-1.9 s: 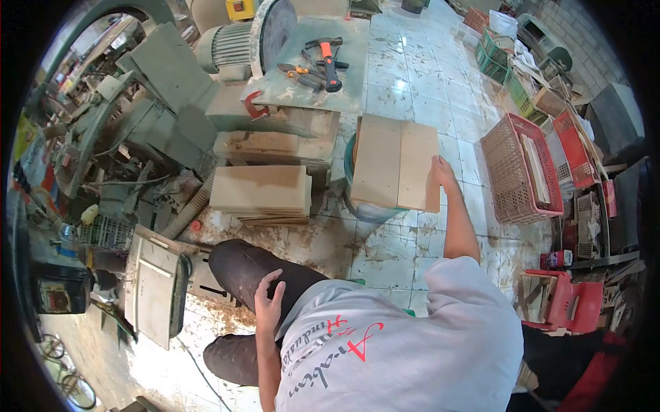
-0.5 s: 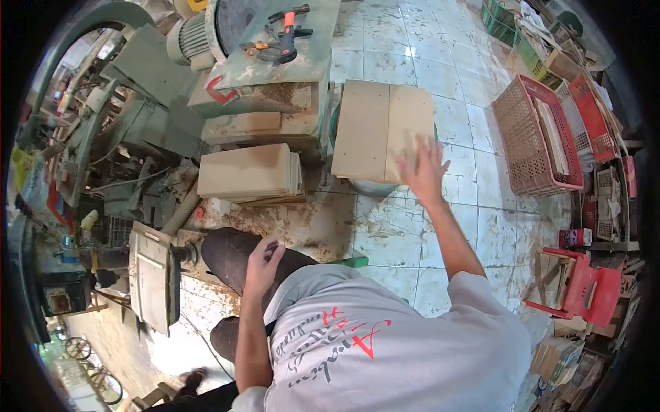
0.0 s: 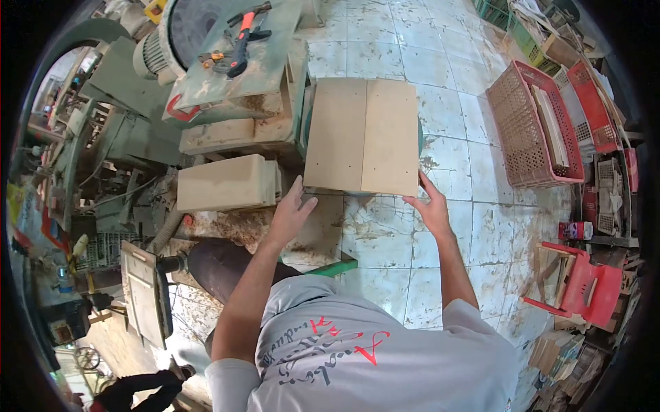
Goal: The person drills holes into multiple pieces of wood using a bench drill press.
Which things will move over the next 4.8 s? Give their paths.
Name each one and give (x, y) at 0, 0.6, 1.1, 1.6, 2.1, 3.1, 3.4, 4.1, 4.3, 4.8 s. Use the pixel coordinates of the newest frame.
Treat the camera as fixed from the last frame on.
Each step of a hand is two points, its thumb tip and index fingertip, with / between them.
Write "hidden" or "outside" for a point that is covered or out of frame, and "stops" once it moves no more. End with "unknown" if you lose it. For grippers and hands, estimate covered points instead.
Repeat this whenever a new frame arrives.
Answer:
drilled wooden board: (336, 134) (338, 137) (336, 134) (335, 133) (342, 151) (326, 144) (325, 150) (323, 152) (323, 150) (333, 132)
drilled wooden board: (391, 137) (391, 135) (390, 133) (390, 130) (365, 120) (351, 100) (356, 103) (356, 101) (356, 99) (397, 132)
left hand: (315, 200)/(298, 177) (322, 203)/(304, 181) (323, 195)/(308, 172) (325, 194)/(311, 176) (339, 193)/(325, 173) (337, 194)/(321, 173) (335, 202)/(317, 177) (333, 199)/(321, 177) (333, 199)/(320, 176) (325, 186)/(312, 170)
right hand: (404, 199)/(420, 170) (409, 195)/(419, 166) (411, 192)/(418, 164) (417, 187)/(419, 164) (307, 93)/(315, 72) (318, 81)/(324, 73) (317, 80)/(325, 75) (321, 78)/(334, 75) (318, 76)/(328, 71) (407, 99)/(420, 86)

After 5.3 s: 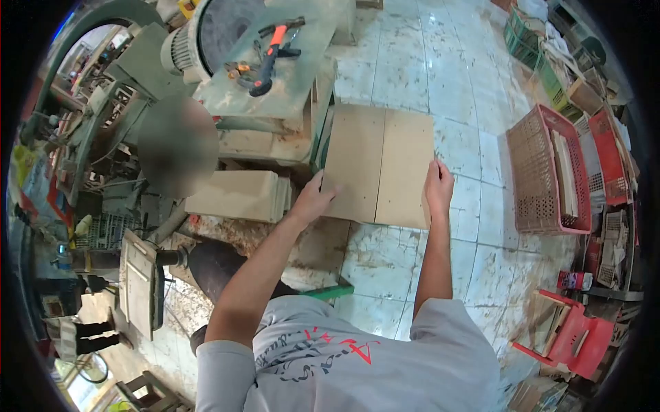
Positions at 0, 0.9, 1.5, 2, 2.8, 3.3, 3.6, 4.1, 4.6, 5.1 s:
drilled wooden board: (354, 163) (352, 167) (353, 166) (338, 168) (338, 168) (338, 168) (338, 168) (338, 168) hidden hidden
drilled wooden board: (405, 169) (405, 168) (407, 168) (379, 169) (379, 169) (379, 169) (379, 169) (379, 169) hidden hidden
left hand: (340, 188)/(333, 173) (346, 225)/(320, 189) (343, 219)/(322, 184) (305, 261)/(293, 224) (149, 290)/(140, 283) (138, 289)/(145, 284) (132, 302)/(130, 299) (130, 291)/(119, 281) (130, 279)/(125, 273) (134, 288)/(125, 291)
right hand: (435, 164)/(431, 160) (416, 199)/(427, 187) (418, 200)/(428, 187) (372, 197)/(388, 163) (211, 214)/(204, 195) (211, 206)/(213, 185) (210, 208)/(213, 186) (208, 208)/(210, 187) (216, 197)/(216, 179) (216, 192)/(218, 175)

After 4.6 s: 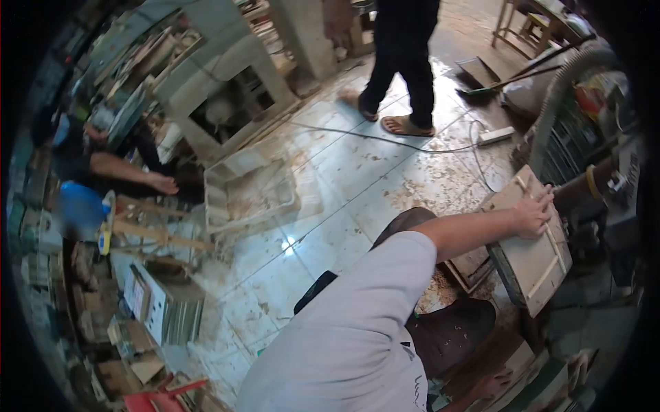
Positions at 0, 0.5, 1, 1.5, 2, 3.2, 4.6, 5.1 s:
left hand: (544, 230)/(552, 221) (537, 235)/(542, 206) (534, 248)/(539, 217) (521, 293)/(533, 258) (529, 292)/(539, 259) (515, 288)/(531, 253) (491, 273)/(521, 235) unknown

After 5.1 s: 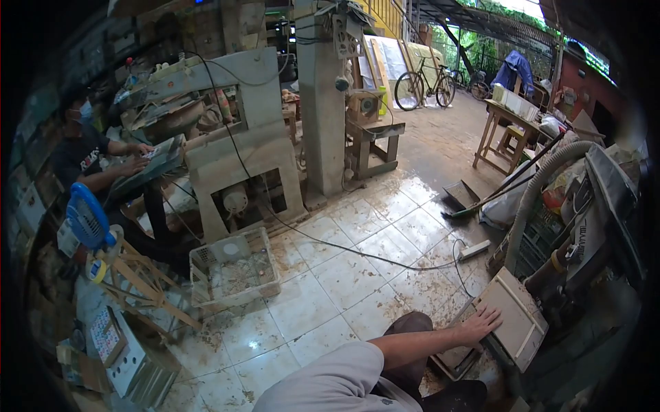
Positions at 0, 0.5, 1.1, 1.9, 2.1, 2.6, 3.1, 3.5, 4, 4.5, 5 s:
small bunch of plain wooden boards: hidden (542, 396) (490, 361) (478, 359) (487, 358) (479, 347) (458, 350) (469, 373) (473, 389) (475, 390) (464, 389)

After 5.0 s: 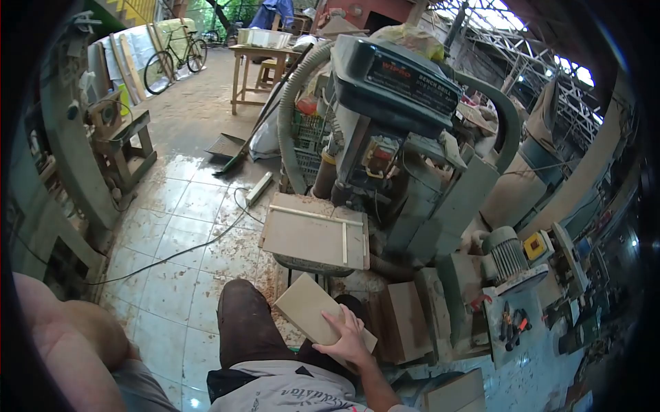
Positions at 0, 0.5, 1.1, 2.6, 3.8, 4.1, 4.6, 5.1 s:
small bunch of plain wooden boards: (324, 319) (313, 325) (313, 336) (298, 230) stops
drill press feed handle: hidden hidden hidden hidden (453, 146) (444, 151) (418, 203) (402, 204)
right hand: (316, 348)/(324, 313) (308, 354)/(310, 320) (306, 361)/(303, 328) (339, 257)/(343, 243) (479, 84)/(455, 83) (464, 102)/(453, 122) (408, 200)/(420, 207) (394, 214)/(403, 224)

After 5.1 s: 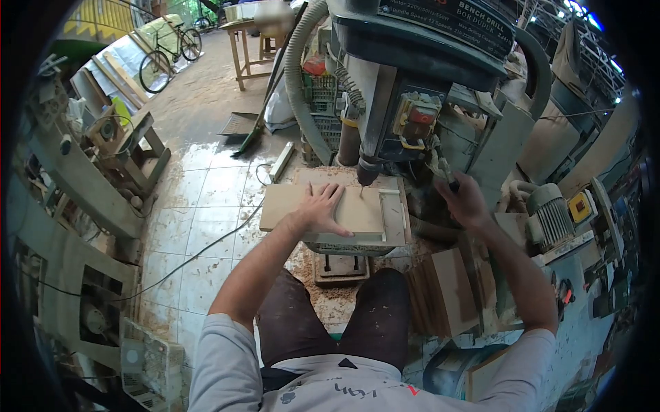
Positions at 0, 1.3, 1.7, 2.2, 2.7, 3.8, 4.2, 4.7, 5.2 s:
drill press feed handle: (443, 171) hidden hidden hidden hidden hidden hidden hidden (486, 104)
right hand: (435, 184)/(446, 194) (416, 152)/(420, 153) (413, 150)/(418, 151) (413, 151)/(418, 151) (433, 184)/(435, 183) (411, 155)/(416, 150) (448, 189)/(452, 180) (511, 69)/(509, 68) (479, 91)/(489, 68)

